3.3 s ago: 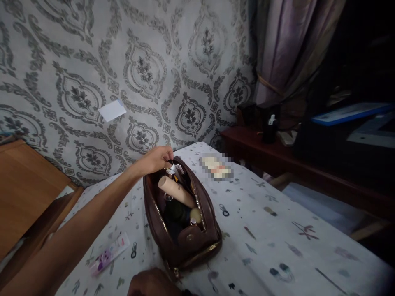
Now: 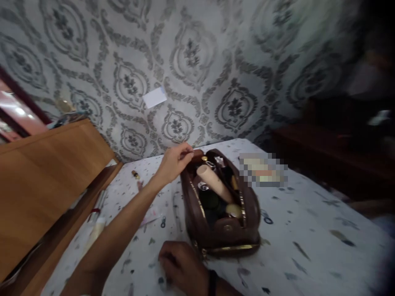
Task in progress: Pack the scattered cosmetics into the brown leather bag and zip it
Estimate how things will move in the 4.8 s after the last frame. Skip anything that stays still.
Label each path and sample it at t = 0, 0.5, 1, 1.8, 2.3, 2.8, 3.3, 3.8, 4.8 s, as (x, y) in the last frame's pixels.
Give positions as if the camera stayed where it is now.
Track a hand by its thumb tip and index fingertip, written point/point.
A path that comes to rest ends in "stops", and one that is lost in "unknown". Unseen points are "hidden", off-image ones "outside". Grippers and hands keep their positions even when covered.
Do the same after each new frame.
small gold and black bottle: (135, 174) (135, 174) (132, 175) (131, 181) (161, 231) (158, 230) (156, 232) (155, 233) (150, 230)
left hand: (191, 154)/(193, 155) (141, 184)/(144, 182) (136, 184)/(140, 180) (129, 177)/(128, 178) (159, 223)/(163, 226) (156, 221)/(155, 227) (154, 219)/(159, 223) (152, 221)/(161, 219) (149, 211)/(151, 222)
right hand: (162, 262)/(160, 268) (158, 259)/(160, 270) (161, 266)/(159, 271) (161, 263)/(156, 261) (161, 246)/(159, 240) (153, 245)/(165, 250) (153, 244)/(164, 250) (151, 245)/(164, 251) (153, 235)/(159, 246)

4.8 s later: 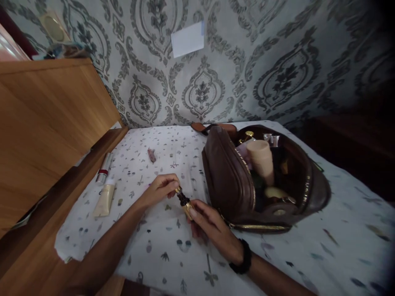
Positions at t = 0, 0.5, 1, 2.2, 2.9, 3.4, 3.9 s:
left hand: (180, 182)/(177, 192) (182, 184)/(180, 192) (181, 189)/(187, 188) (182, 192)/(184, 196) (182, 196)/(178, 199) (180, 197)/(181, 195) (183, 195)/(184, 192)

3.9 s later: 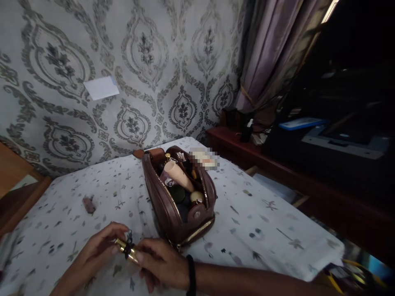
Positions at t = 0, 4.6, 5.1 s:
left hand: (121, 243)/(126, 235) (166, 155)/(167, 154) (164, 154)/(166, 152)

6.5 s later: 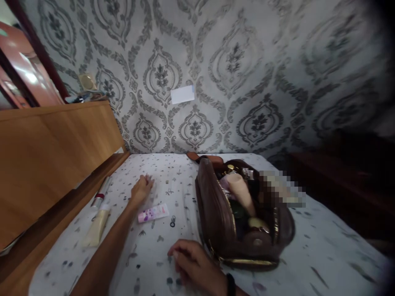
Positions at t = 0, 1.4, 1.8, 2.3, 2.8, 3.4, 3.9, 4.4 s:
small pink lip gloss: hidden (176, 214) (179, 196) (186, 195) (187, 193) (192, 189) (202, 179) (210, 165)
left hand: (152, 180)/(148, 182) (168, 205)/(169, 205) (168, 189)/(169, 186) (176, 183)/(176, 185) (178, 185)/(180, 184) (182, 181)/(184, 179) (191, 170)/(191, 169) (201, 153)/(199, 155)
right hand: (168, 250)/(169, 258) (186, 221)/(174, 227) (187, 225)/(173, 232) (189, 221)/(174, 230) (188, 220)/(174, 230) (188, 222)/(173, 231) (188, 224)/(172, 233) (189, 226)/(172, 233)

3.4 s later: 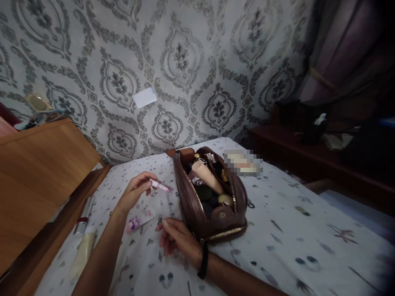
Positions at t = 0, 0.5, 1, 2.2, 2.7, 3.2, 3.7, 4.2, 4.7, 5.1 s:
small pink lip gloss: (160, 186) (165, 175) (171, 160) hidden hidden hidden hidden hidden hidden hidden
pink and white tube: (139, 220) (139, 220) (139, 220) (139, 220) (139, 220) (139, 220) (139, 220) (139, 220) (141, 219) (148, 220)
left hand: (152, 181)/(156, 179) (156, 169)/(159, 168) (162, 151)/(164, 154) (195, 148)/(194, 146) (196, 154)/(197, 153) (191, 153)/(197, 153) (175, 147)/(176, 144) (132, 199)/(136, 198) (141, 225)/(141, 216) (148, 228)/(148, 217)
right hand: (164, 217)/(157, 231) (164, 220)/(157, 232) (166, 221)/(157, 233) (155, 225)/(154, 234) unknown

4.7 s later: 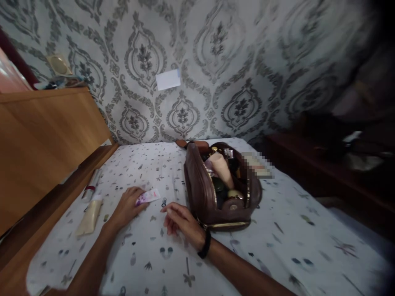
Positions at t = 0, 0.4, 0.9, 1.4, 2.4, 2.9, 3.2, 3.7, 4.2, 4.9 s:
pink and white tube: (147, 197) (154, 199) (160, 201) (159, 198) (156, 201) stops
cream tube with white cap: (90, 217) (90, 217) (90, 217) (90, 217) (120, 200) (158, 198) (166, 203) (167, 213) (167, 214) (164, 213)
left hand: (148, 202)/(148, 194) (155, 206)/(155, 196) (160, 208)/(160, 198) (154, 202)/(154, 195) (128, 190)/(124, 185) (158, 184)/(158, 175) (159, 191)/(162, 178) (156, 192)/(161, 188) (156, 194)/(157, 191) (153, 195)/(157, 195)
right hand: (167, 208)/(162, 213) (170, 207)/(161, 210) (172, 205)/(164, 212) (164, 206)/(162, 213) (168, 209)/(162, 215) (167, 206)/(162, 208) (166, 209)/(166, 209) (168, 223)/(160, 214) (166, 229)/(161, 217) (161, 218)/(160, 213)

